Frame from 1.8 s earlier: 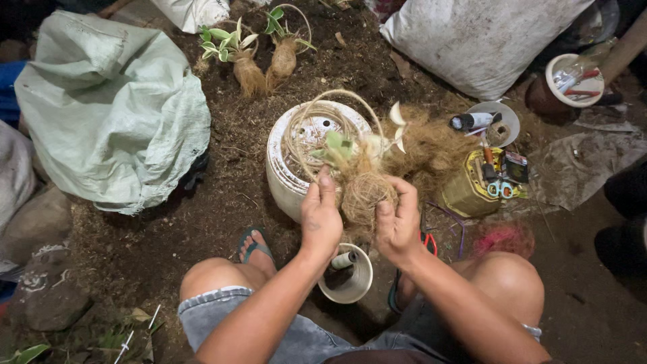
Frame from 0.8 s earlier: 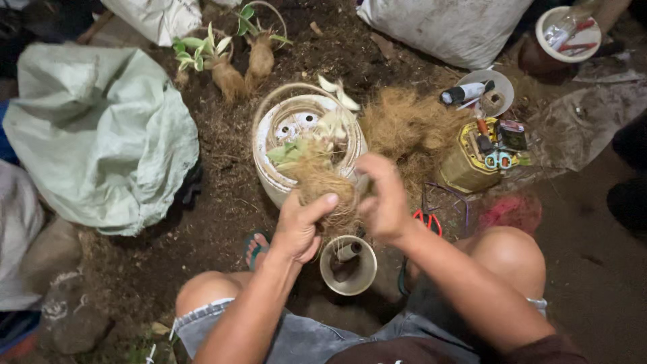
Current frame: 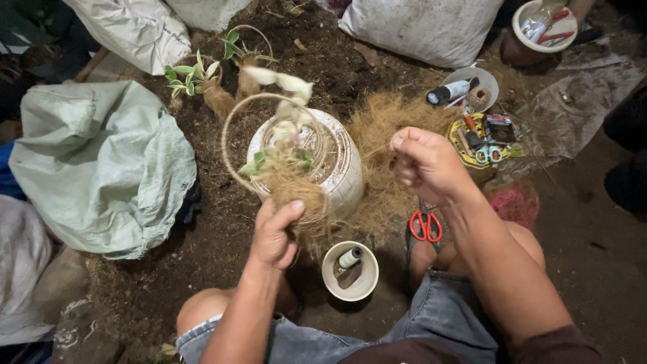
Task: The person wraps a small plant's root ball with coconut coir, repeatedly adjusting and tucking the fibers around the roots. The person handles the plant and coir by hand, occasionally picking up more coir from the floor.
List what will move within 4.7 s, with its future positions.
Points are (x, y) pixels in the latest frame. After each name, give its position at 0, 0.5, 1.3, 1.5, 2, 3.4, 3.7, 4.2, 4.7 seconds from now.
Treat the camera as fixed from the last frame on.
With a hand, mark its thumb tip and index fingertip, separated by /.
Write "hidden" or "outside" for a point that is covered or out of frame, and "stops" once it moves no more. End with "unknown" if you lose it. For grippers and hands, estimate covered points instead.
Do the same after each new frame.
variegated plant with coir root ball and twine hoop: (287, 182) (293, 174) (290, 182) (285, 177) (293, 187) (320, 176) (327, 186) (317, 188) (312, 184)
left hand: (298, 205)/(303, 180) (297, 183)/(309, 177) (315, 197)/(310, 182) (302, 189)/(304, 180) (308, 200)/(309, 179) (313, 198)/(313, 188) (337, 214)/(325, 184) (340, 216)/(329, 196) (332, 220)/(330, 198)
right hand: (396, 141)/(395, 148) (314, 240)/(310, 239) (341, 183)/(339, 188) (316, 233)/(314, 240) (350, 173)/(344, 180) (335, 198)/(353, 171) (361, 195)/(358, 169) (350, 187)/(338, 163) (337, 205)/(332, 164)

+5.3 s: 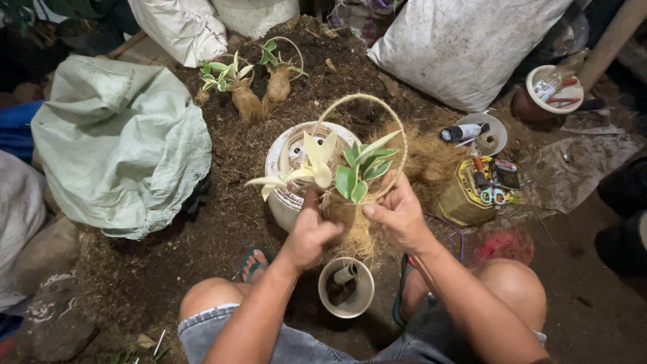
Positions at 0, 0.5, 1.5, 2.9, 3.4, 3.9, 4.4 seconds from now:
variegated plant with coir root ball and twine hoop: (348, 190) (346, 191) (331, 188) (316, 184) (332, 195) (348, 192) (349, 193)
left hand: (346, 223)/(356, 199) (357, 225)/(337, 187) (352, 225)/(340, 189) (347, 198)/(342, 193) (364, 223)/(351, 197) (355, 223)/(340, 181) (357, 224)/(342, 186)
right hand: (366, 208)/(374, 169) (364, 213)/(378, 195) (369, 191)/(366, 195) (334, 244)/(329, 243) (364, 188)/(356, 188) (382, 211)/(384, 198) (364, 223)/(361, 204)

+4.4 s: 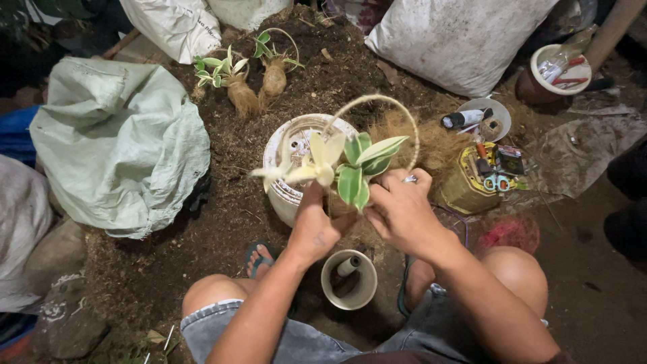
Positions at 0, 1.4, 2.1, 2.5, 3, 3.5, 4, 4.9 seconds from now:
variegated plant with coir root ball and twine hoop: (349, 184) (348, 177) (294, 169) (271, 158) (261, 194) (269, 177) (275, 182) (294, 167)
tuft of brown coconut coir: hidden hidden hidden hidden hidden (392, 216) (378, 218) (422, 175)
left hand: (357, 216)/(342, 178) (357, 206)/(354, 185) (304, 203)/(294, 184) (289, 195)/(271, 173) (284, 196)/(263, 175) (296, 201)/(276, 180) (296, 203)/(275, 182) (307, 197)/(291, 170)
right hand: (365, 214)/(361, 195) (369, 212)/(363, 185) (458, 155)/(456, 147) (420, 189)/(424, 184) (403, 225)/(416, 216) (388, 222)/(391, 215) (380, 226)/(380, 226) (421, 165)/(414, 158)

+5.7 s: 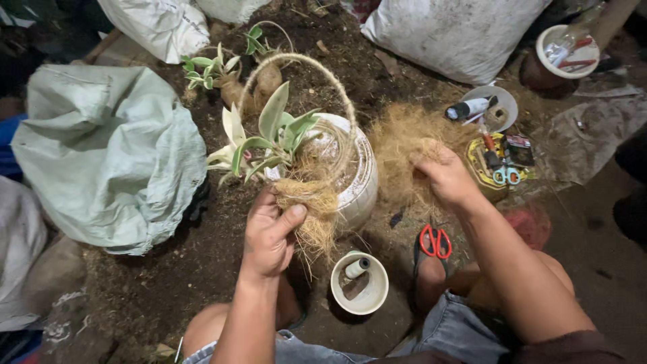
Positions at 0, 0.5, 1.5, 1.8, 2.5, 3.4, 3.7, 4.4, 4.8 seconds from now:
variegated plant with coir root ball and twine hoop: (293, 176) (314, 179) (353, 191) (357, 195) (357, 195) (357, 197) (354, 197) (343, 191) (339, 187)
tuft of brown coconut coir: (406, 168) (394, 195) (375, 212) (374, 219) (378, 224) (376, 224) (374, 220) hidden hidden
left hand: (301, 209)/(299, 180) (320, 218)/(310, 174) (353, 229)/(349, 205) (358, 233)/(355, 210) (359, 232)/(344, 192) (358, 231)/(341, 193) (359, 233)/(341, 187) (355, 223)/(331, 185) (350, 216)/(327, 186)
right hand: (414, 156)/(407, 140) (398, 188)/(386, 159) (375, 203)/(372, 192) (363, 209)/(364, 208) (379, 210)/(366, 201) (379, 213)/(367, 206) (372, 208)/(362, 203) (376, 207)/(368, 195) (371, 195)/(366, 181)

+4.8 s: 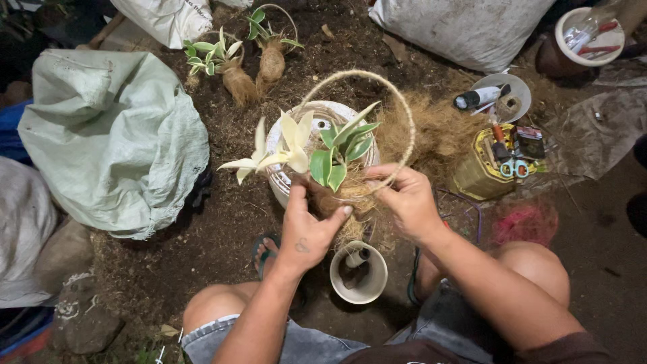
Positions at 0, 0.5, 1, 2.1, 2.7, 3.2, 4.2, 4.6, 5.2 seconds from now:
variegated plant with coir root ball and twine hoop: (338, 178) (329, 173) (310, 156) (334, 168) (329, 172) (328, 163) (347, 168) (348, 170) (343, 174)
left hand: (348, 207)/(325, 176) (341, 200)/(313, 176) (334, 188)/(313, 161) (343, 192)/(326, 169) (352, 195)/(341, 175) (349, 183)/(326, 153) (327, 177)/(336, 167) (320, 179)/(321, 169) (356, 202)/(331, 167)
right hand: (370, 187)/(366, 172) (352, 188)/(351, 180) (343, 181)/(344, 176) (365, 187)/(365, 181) (361, 189)/(358, 182) (365, 175)/(365, 151) (370, 186)/(356, 158) (365, 188)/(353, 157) (364, 193)/(354, 155)

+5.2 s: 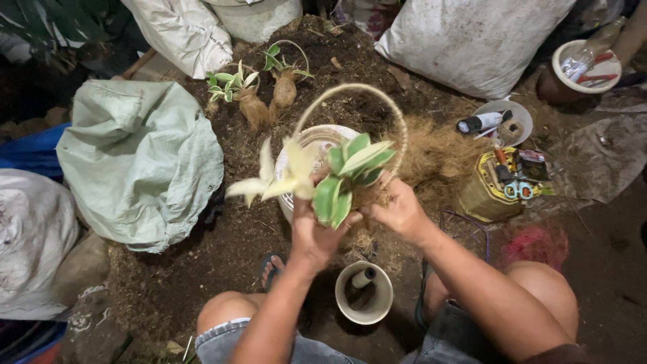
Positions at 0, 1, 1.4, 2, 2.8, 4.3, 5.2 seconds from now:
variegated plant with coir root ball and twine hoop: (346, 190) (318, 176) (285, 165) (264, 167) (291, 176) (326, 190) (336, 199)
left hand: (358, 216)/(335, 184) (342, 193)/(340, 177) (305, 182)/(305, 162) (288, 174)/(285, 154) (297, 197)/(310, 171) (345, 202)/(331, 187) (353, 218)/(342, 194)
right hand: (365, 208)/(357, 173) (394, 169)/(386, 150) (360, 231)/(347, 240) (315, 241)/(310, 227) (377, 199)/(373, 199) (378, 178)/(374, 186) (371, 181)/(366, 185)

